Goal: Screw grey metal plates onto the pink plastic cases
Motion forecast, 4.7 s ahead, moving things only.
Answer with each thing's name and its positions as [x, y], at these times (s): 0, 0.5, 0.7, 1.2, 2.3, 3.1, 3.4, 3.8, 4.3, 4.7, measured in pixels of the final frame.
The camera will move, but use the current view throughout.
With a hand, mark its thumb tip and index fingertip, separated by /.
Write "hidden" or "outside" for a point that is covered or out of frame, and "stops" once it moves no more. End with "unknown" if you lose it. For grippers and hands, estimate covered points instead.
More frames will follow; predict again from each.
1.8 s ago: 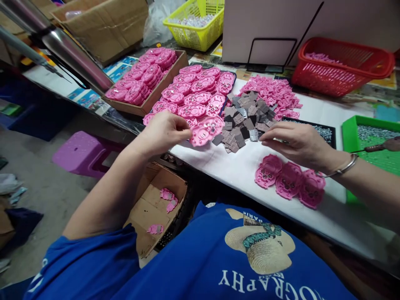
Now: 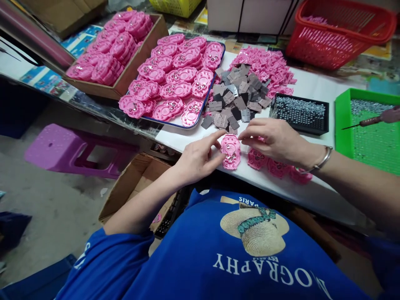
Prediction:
pink plastic case: [230, 152] [233, 155] [234, 153] [236, 149] [235, 153] [240, 155] [240, 155] [240, 155] [235, 152] [234, 153]
small silver button battery: hidden hidden hidden hidden hidden [234, 130] [235, 135] [232, 137] [237, 141] hidden
left hand: [224, 155]/[226, 133] [227, 161]/[233, 129] [226, 160]/[234, 126] [229, 163]/[230, 125] [232, 161]/[230, 125] [238, 135]/[240, 134] [236, 138]/[236, 143] [235, 141]/[227, 151] [230, 157]/[221, 139] [234, 166]/[226, 140]
right hand: [241, 142]/[238, 142] [230, 143]/[232, 145] [233, 140]/[233, 143] [252, 120]/[250, 122] [232, 142]/[236, 143] [237, 130]/[236, 132] [236, 134]/[232, 135] [235, 138]/[232, 137] [238, 141]/[240, 145] [235, 146]/[236, 149]

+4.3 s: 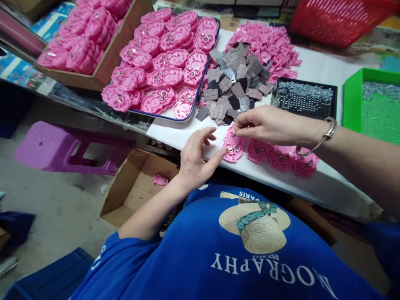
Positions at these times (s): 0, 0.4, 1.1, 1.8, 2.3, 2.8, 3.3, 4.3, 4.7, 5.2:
small silver button battery: [235, 133] hidden hidden hidden hidden hidden hidden [224, 132] hidden hidden
left hand: [228, 152]/[217, 132] [233, 160]/[223, 133] [232, 159]/[224, 133] [232, 159]/[223, 134] [231, 158]/[223, 134] [232, 159]/[223, 132] [227, 153]/[223, 134] [226, 135]/[223, 137] [227, 151]/[222, 143] [231, 159]/[226, 148]
right hand: [236, 134]/[239, 137] [234, 139]/[234, 142] [229, 141]/[232, 143] [229, 141]/[230, 143] [228, 141]/[233, 144] [229, 141]/[233, 143] [230, 135]/[233, 138] [224, 132]/[227, 136] [232, 133]/[239, 137] [228, 138]/[236, 141]

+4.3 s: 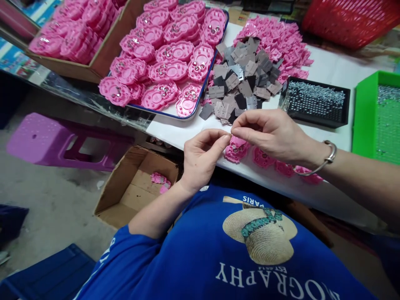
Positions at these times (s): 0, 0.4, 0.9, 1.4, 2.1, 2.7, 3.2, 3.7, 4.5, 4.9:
pink plastic case: [236, 148] [238, 145] [236, 148] [237, 148] [237, 148] [241, 141] [244, 142] [250, 143] [246, 147] [246, 147]
left hand: [234, 136]/[230, 138] [232, 154]/[227, 144] [236, 162]/[231, 149] [234, 160]/[232, 145] [234, 160]/[230, 143] [232, 160]/[229, 144] [240, 162]/[238, 131] [247, 165]/[249, 133] [241, 116]/[241, 112] [242, 95]/[238, 84]
right hand: [231, 133]/[233, 138] [238, 134]/[244, 139] [233, 139]/[241, 142] [234, 139]/[237, 141] [236, 138]/[235, 139] [263, 121]/[263, 124] [321, 182]/[333, 170] [316, 183]/[315, 172] [316, 166]/[311, 157] [263, 110]/[259, 108]

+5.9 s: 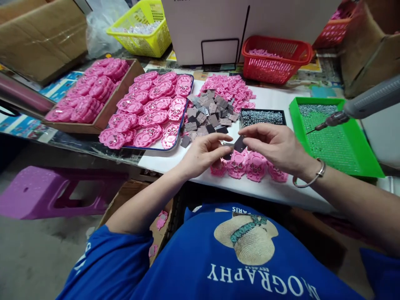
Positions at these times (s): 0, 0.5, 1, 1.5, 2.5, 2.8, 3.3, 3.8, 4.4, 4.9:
grey metal plate: [240, 144] [282, 148] [281, 169] [278, 169] hidden hidden hidden hidden hidden [280, 169]
grey metal plate: [227, 151] [254, 154] [236, 150] [240, 154] [258, 165] [255, 171] [258, 169] [256, 169] hidden hidden
dark grey metal plate: hidden hidden hidden hidden hidden hidden [221, 130] [227, 136] [248, 162] [236, 168]
left hand: [236, 149]/[231, 144] [263, 154]/[252, 152] [236, 152]/[230, 148] [237, 155]/[237, 152] [258, 169]/[256, 159] [262, 176]/[264, 152] [223, 136]/[218, 129] [226, 135]/[226, 137] [237, 148]/[236, 144] [218, 129]/[217, 127]
right hand: [243, 140]/[238, 135] [288, 152]/[283, 143] [288, 178]/[286, 172] [284, 179]/[282, 173] [264, 171]/[263, 170] [269, 186]/[257, 181] [265, 176]/[261, 169] [258, 177]/[257, 172] [253, 169]/[249, 161] [237, 174]/[237, 170]

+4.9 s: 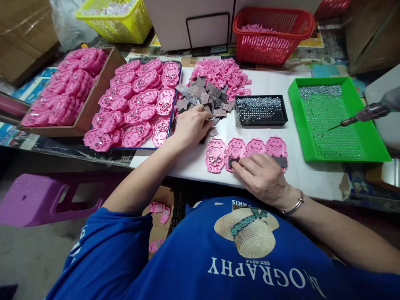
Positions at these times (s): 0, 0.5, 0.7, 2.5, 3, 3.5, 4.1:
grey metal plate: [281, 162] [281, 162] [281, 162] [281, 162] [286, 162] [295, 165] [301, 161]
grey metal plate: hidden hidden [218, 115] hidden [214, 160] stops
grey electric screwdriver: [384, 106] [384, 106] [384, 106] [384, 106] outside outside outside
left hand: [212, 121]/[211, 120] [219, 113]/[214, 119] [221, 111]/[217, 117] [220, 157]/[223, 154] [281, 164]/[276, 163] [291, 171]/[282, 169] [294, 168]/[287, 166]
right hand: [234, 169]/[234, 165] [241, 174]/[240, 169] [252, 165]/[249, 158] unknown

